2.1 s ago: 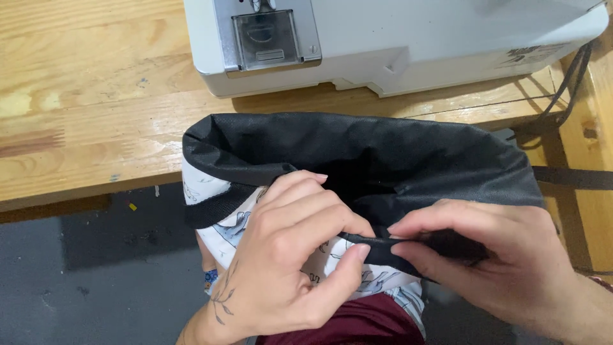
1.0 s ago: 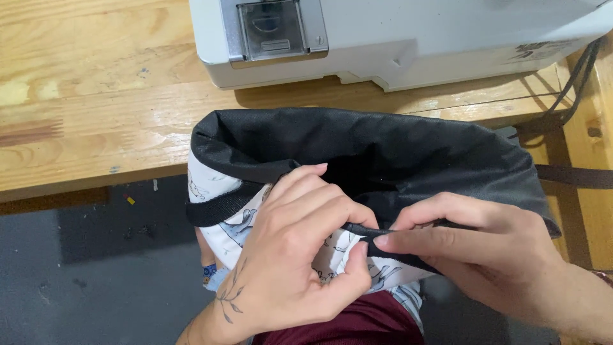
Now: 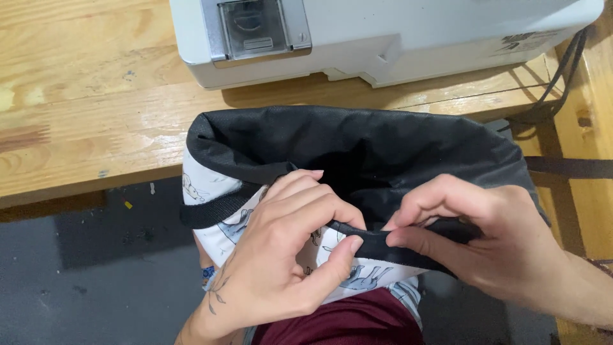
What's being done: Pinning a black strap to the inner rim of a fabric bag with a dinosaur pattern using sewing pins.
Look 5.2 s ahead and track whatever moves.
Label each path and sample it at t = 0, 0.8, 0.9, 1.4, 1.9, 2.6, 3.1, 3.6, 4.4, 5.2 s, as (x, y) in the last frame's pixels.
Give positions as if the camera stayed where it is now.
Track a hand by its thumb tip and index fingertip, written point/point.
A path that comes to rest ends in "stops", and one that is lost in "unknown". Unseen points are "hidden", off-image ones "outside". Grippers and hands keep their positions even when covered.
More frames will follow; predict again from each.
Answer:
dinosaur-print bag with black lining: (352, 192) (350, 188) (350, 187) (350, 189) (357, 193) (367, 187) (371, 185) (357, 188) (347, 184) (343, 189)
black strap: (377, 246) (371, 237) (371, 238) (377, 249) (378, 250) (396, 244) (397, 240) (390, 238) (371, 239) (364, 231)
left hand: (359, 238)/(357, 235) (349, 229)/(357, 224) (348, 229)/(355, 223) (371, 244)/(360, 231) (367, 239)/(358, 236) (373, 224)/(357, 230) (372, 219)/(354, 228) (365, 223)/(345, 224) (359, 232)/(341, 231) (353, 226)/(337, 227)
right hand: (394, 242)/(405, 227) (397, 238)/(389, 236) (399, 237)/(380, 238) (397, 243)/(384, 242) (396, 246)/(442, 231) outside outside (480, 272)/(464, 262) (387, 234)/(389, 241) (377, 223)/(378, 230)

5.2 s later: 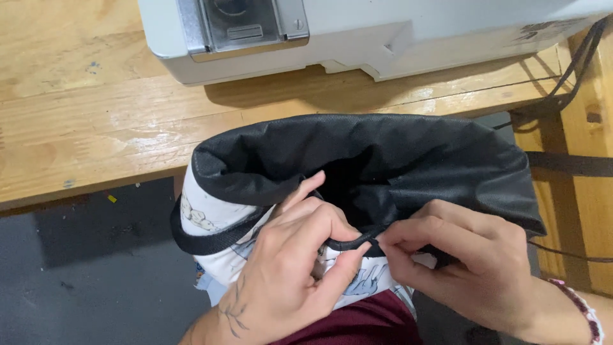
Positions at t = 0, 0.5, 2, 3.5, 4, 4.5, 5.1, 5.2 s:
dinosaur-print bag with black lining: (350, 201) (351, 204) (356, 199) (379, 234) (392, 254) (432, 279) (347, 211) (345, 212)
black strap: (374, 248) (371, 258) (365, 277) (455, 330) outside outside (407, 317) (389, 314)
yellow-headed sewing pin: (374, 241) (368, 250) (375, 267) hidden hidden hidden hidden (334, 299)
left hand: (363, 245)/(346, 248) (364, 255)/(342, 259) (356, 259)/(365, 262) (448, 329)/(431, 307) (491, 329)/(471, 335) outside (405, 327)/(407, 254) (391, 344)/(394, 245)
right hand: (386, 236)/(389, 245) (380, 247)/(381, 244) (380, 282)/(397, 272) (472, 302)/(476, 287) (495, 317)/(482, 302) outside (422, 264)/(429, 243) (424, 255)/(456, 253)

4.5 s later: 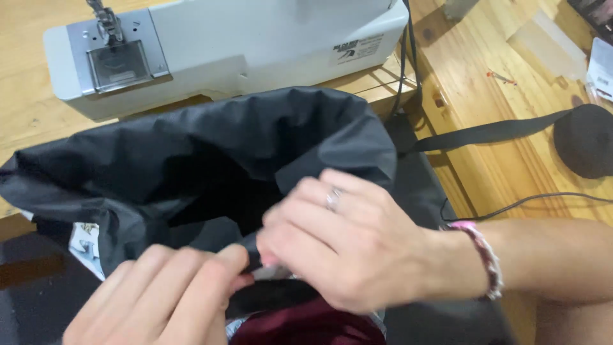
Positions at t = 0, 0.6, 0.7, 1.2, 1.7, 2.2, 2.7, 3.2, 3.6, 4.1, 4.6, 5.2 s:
dinosaur-print bag with black lining: (211, 192) (192, 177) (192, 179) (196, 181) (193, 184) (200, 187) (200, 185) (195, 187) (193, 186) (202, 179) (208, 172) (224, 176)
black strap: (263, 292) (240, 246) (228, 247) (226, 241) (245, 228) (247, 227) (249, 224) (250, 234) (258, 240) (266, 228) (266, 225) (292, 236)
yellow-headed sewing pin: hidden hidden (186, 243) (191, 239) (192, 234) (205, 233) (210, 234) (211, 242) (211, 237) (212, 232) (208, 225) (229, 228)
left hand: (244, 246)/(236, 266) (221, 243)/(218, 191) (215, 259)/(210, 186) (236, 240)/(222, 208) (239, 223)/(222, 211) (234, 228)/(230, 212) (245, 231)/(230, 211) (234, 237)/(233, 213) (250, 233)/(246, 230) (259, 221)/(249, 222) (266, 217)/(256, 218) (283, 210)/(277, 225)
right hand: (267, 247)/(278, 249) (267, 213)/(268, 196) (271, 208)/(284, 198) (285, 185)/(269, 217) (260, 250)/(257, 211) (277, 214)/(281, 207) (281, 215)/(272, 206) (284, 226)/(274, 214) (285, 251)/(277, 222) (282, 219)/(281, 209) (269, 217)/(268, 203) (506, 71)/(513, 70)

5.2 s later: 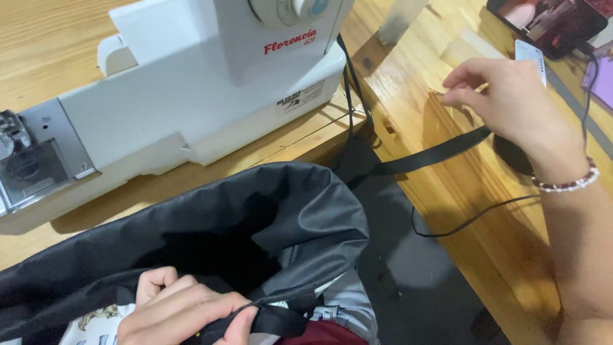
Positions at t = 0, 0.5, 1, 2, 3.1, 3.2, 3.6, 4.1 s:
dinosaur-print bag with black lining: (182, 273) (178, 273) (171, 271) (163, 275) (176, 275) (180, 272) (204, 265) (200, 260)
black strap: (268, 321) (261, 314) (247, 319) (243, 331) (265, 325) (259, 328) (264, 339) (267, 331)
yellow-headed sewing pin: (197, 334) (194, 327) hidden hidden hidden (208, 334) (225, 321) (227, 313)
thin metal sewing pin: (440, 95) hidden hidden (246, 318) (274, 316) (274, 315) (278, 326) (284, 320)
left hand: (254, 293)/(250, 312) (257, 299)/(242, 302) (246, 304)/(226, 310) (247, 315)/(224, 320) (252, 325)/(240, 326) (244, 330)/(241, 325) (249, 324)/(262, 329) (251, 320)/(264, 327)

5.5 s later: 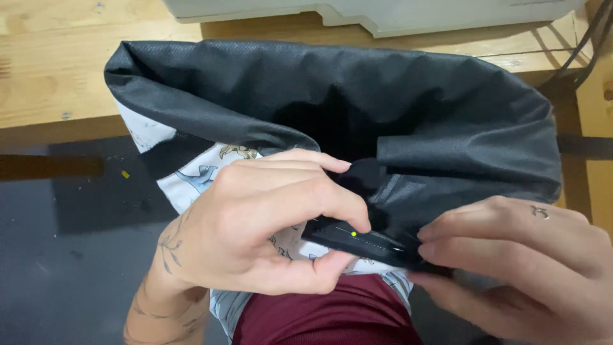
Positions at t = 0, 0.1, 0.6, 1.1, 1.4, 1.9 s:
dinosaur-print bag with black lining: (326, 149) (322, 147) (323, 150) (319, 167) (287, 174) (272, 194)
black strap: (374, 249) (374, 246) (385, 218) (385, 218) (366, 236) (347, 207)
left hand: (357, 249)/(355, 230) (361, 245)/(347, 237) (360, 216)/(380, 173) (364, 226)/(360, 225) (341, 275)/(340, 243) (290, 216)/(264, 208)
right hand: (408, 287)/(422, 249) (416, 277)/(425, 249) (432, 229)/(432, 214) (408, 229)/(415, 226) (412, 242)/(425, 229) (389, 219)/(386, 209)

